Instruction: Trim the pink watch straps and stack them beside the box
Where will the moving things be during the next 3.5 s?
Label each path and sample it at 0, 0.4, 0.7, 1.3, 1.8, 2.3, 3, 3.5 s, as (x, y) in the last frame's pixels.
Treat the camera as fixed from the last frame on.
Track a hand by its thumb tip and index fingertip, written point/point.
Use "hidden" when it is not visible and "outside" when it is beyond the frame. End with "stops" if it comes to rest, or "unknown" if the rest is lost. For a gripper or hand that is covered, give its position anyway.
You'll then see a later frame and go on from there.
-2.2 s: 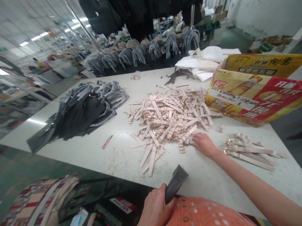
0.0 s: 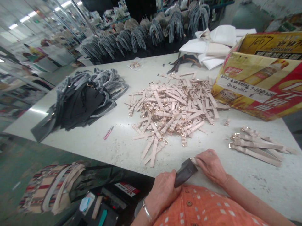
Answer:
dark gray handheld trimmer: (184, 174) (180, 174) (171, 176) (180, 174) (181, 172) (181, 173) (184, 171) (185, 170)
left hand: (179, 184)/(176, 180) (176, 186)/(173, 183) (166, 191)/(164, 187) (174, 184)/(172, 179) (175, 183)/(173, 177) (176, 183)/(173, 178) (179, 182)/(174, 178) (179, 181)/(175, 177)
right hand: (198, 161)/(196, 160) (201, 167)/(194, 162) (194, 167)/(186, 163) (197, 166)/(191, 159) (199, 166)/(196, 164) (198, 166)/(195, 164) (199, 166)/(195, 164) (198, 166)/(192, 163)

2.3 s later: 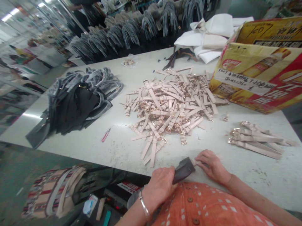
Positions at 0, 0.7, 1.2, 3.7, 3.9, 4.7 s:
dark gray handheld trimmer: (182, 171) (185, 170) (185, 169) hidden (181, 169) (176, 164)

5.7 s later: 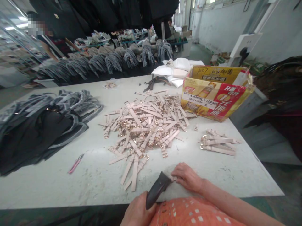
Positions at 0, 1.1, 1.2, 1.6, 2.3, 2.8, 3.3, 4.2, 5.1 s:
dark gray handheld trimmer: hidden (158, 198) (158, 199) (155, 199) (162, 192) (163, 191) (164, 190) (163, 188) (158, 185)
pink strap with buckle: hidden (173, 143) (170, 145) (173, 173) (180, 179) (178, 178) (183, 175) (181, 177) (179, 177)
right hand: (174, 181)/(172, 178) (172, 145)/(169, 140) (166, 144)/(164, 139) (173, 174)/(172, 175) (177, 179)/(177, 178) (179, 178)/(176, 179) (176, 170)/(175, 172) (180, 179)/(178, 177) (179, 178)/(178, 176)

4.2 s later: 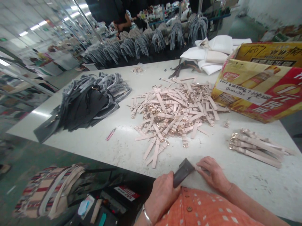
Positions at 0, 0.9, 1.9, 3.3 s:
dark gray handheld trimmer: (182, 173) (177, 169) (187, 176) (180, 172)
left hand: (178, 183)/(174, 183) (174, 180)/(170, 179) (184, 188)/(178, 183) (176, 183)/(171, 182)
right hand: (199, 170)/(197, 168) (199, 169)/(197, 167) (201, 170)/(198, 161) (200, 165)/(200, 163)

